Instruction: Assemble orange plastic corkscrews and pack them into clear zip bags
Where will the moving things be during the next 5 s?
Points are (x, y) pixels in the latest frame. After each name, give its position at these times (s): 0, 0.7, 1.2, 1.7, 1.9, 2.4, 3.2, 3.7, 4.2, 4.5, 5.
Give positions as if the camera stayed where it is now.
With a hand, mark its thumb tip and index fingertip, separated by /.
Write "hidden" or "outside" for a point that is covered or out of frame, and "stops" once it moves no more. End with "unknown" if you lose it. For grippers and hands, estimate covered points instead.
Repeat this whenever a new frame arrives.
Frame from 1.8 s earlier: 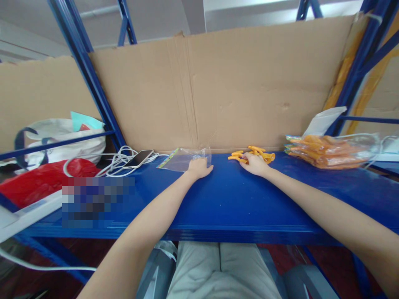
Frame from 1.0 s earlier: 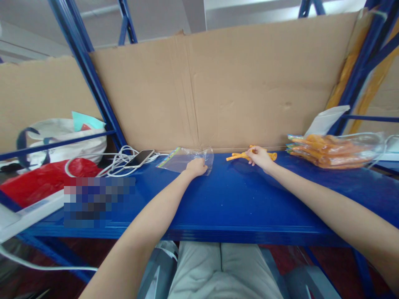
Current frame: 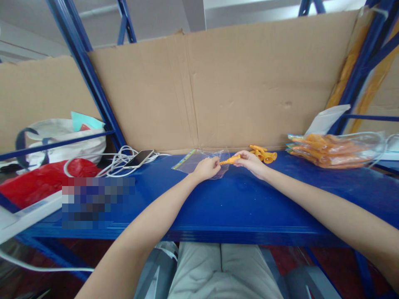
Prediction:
clear zip bag: (200, 164) (204, 163) (210, 164) (211, 163) (210, 164) (211, 163) (219, 157) (221, 161) stops
orange plastic corkscrew: (229, 161) (224, 169) (222, 169) (223, 167) (223, 165) (222, 161) (215, 159) (210, 161) stops
left hand: (218, 165)/(218, 168) (215, 159)/(214, 162) (193, 163)/(190, 165) (194, 160)/(191, 163) (191, 162)/(188, 163) (197, 164)/(196, 165) (198, 160)/(201, 156) (203, 158)/(204, 159) (201, 161)/(203, 158) stops
right hand: (234, 161)/(234, 156) (227, 174)/(222, 169) (229, 170)/(224, 167) (229, 170)/(224, 166) (229, 168)/(224, 163) (228, 162)/(225, 163) (218, 161)/(216, 160) (220, 168)/(213, 161) unknown

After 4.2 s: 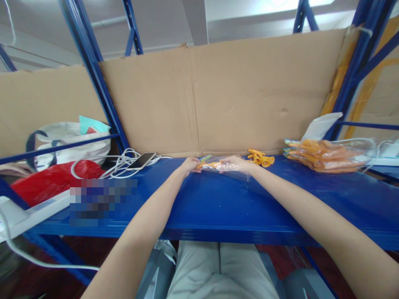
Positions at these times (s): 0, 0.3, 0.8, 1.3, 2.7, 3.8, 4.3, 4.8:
clear zip bag: (221, 165) (220, 164) (220, 163) (220, 164) (204, 160) (206, 163) (208, 164) (219, 168)
orange plastic corkscrew: (208, 166) (209, 166) (209, 165) (211, 168) (194, 167) (194, 168) (197, 169) (210, 173)
orange plastic corkscrew: hidden hidden hidden hidden (242, 161) (230, 160) (222, 164) (218, 165)
left hand: (201, 164)/(203, 161) (201, 164)/(200, 160) (200, 166)/(202, 161) (202, 168)/(206, 161) (187, 166)/(189, 166) (187, 166)/(191, 164) (189, 165)/(193, 163) (201, 168)/(207, 165)

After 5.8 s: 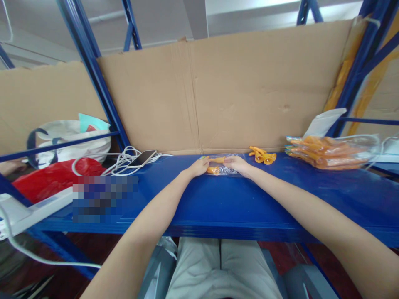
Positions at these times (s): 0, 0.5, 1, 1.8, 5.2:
clear zip bag: (222, 165) (211, 162) (209, 162) (210, 162) hidden
orange plastic corkscrew: (211, 170) (200, 167) (198, 168) (198, 168) hidden
orange plastic corkscrew: (216, 160) (204, 158) (202, 158) (202, 159) hidden
orange plastic corkscrew: (258, 152) (255, 151) (255, 151) (241, 158) (226, 156)
left hand: (208, 162)/(212, 161) (194, 162)/(199, 161) (191, 162)/(195, 161) (191, 163)/(196, 161) unknown
right hand: (224, 166)/(221, 163) (252, 155)/(250, 152) (253, 158)/(252, 156) (247, 165)/(240, 162) (233, 158)/(232, 161)

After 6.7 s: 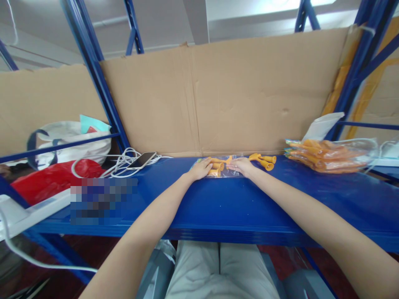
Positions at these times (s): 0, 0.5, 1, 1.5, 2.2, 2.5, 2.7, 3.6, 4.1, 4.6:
clear zip bag: (222, 167) (221, 167) (218, 167) (215, 165) (210, 163) (210, 163) (210, 163) (209, 163) (213, 166) (213, 166)
orange plastic corkscrew: (222, 162) (221, 162) (218, 163) (215, 162) (210, 162) (211, 162) (210, 162) (211, 162) hidden hidden
orange plastic corkscrew: (263, 162) (263, 162) (263, 162) (263, 162) (260, 158) (259, 164) (253, 167) (234, 163) (226, 166) (225, 164)
right hand: (229, 162)/(229, 161) (229, 165)/(227, 162) (226, 159)/(223, 162) (229, 153)/(225, 153) (257, 159)/(258, 156) (254, 162)/(254, 161) (247, 162)/(249, 167) (239, 163)/(237, 163) (233, 167)/(233, 170) (231, 166)/(228, 167)

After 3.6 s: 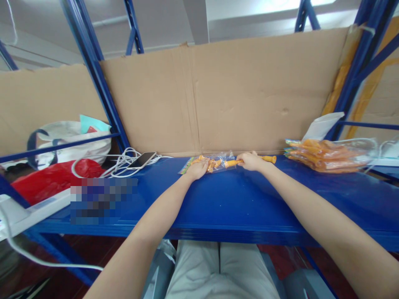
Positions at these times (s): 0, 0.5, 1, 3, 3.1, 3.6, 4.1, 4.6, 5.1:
clear zip bag: (209, 163) (213, 166) (213, 166) (221, 166) stops
orange plastic corkscrew: (234, 163) (226, 166) (225, 164) hidden (224, 167) (225, 167) (220, 166) stops
left hand: (207, 161)/(208, 159) (213, 163)/(216, 160) (214, 163)/(216, 161) (211, 162)/(213, 161) (213, 164)/(215, 162) (213, 165)/(217, 161) (208, 160)/(209, 155) (207, 159)/(209, 156) (208, 161)/(210, 163)
right hand: (239, 163)/(237, 163) (233, 167)/(233, 170) (231, 166)/(228, 167) unknown

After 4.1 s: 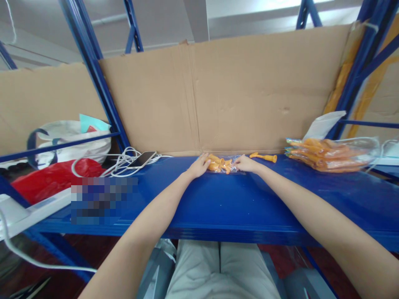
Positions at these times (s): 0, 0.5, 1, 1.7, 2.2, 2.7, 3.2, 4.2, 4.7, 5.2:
clear zip bag: (222, 164) (222, 164) (221, 164) (213, 161) (210, 159) (210, 159) (210, 159) (214, 160) stops
orange plastic corkscrew: (220, 165) (218, 165) (218, 165) (211, 163) (208, 162) (208, 162) (209, 162) (211, 163) stops
orange plastic corkscrew: (264, 157) (264, 157) (264, 157) (262, 160) (248, 163) (245, 163) (243, 163) (233, 159) stops
left hand: (209, 160)/(209, 154) (207, 158)/(209, 155) (208, 160)/(210, 162) (199, 160)/(200, 161) (196, 162)/(197, 162) (197, 162)/(198, 161) (197, 162)/(198, 161) (206, 164)/(207, 162) (207, 165)/(209, 164) (207, 164)/(210, 162)
right hand: (235, 167)/(233, 172) (231, 167)/(225, 166) (233, 167)/(230, 170) (255, 154)/(259, 159) (252, 161)/(244, 157) (247, 163)/(243, 162) (253, 164)/(248, 161) (243, 159)/(241, 157) (243, 157)/(240, 155) (240, 160)/(238, 158)

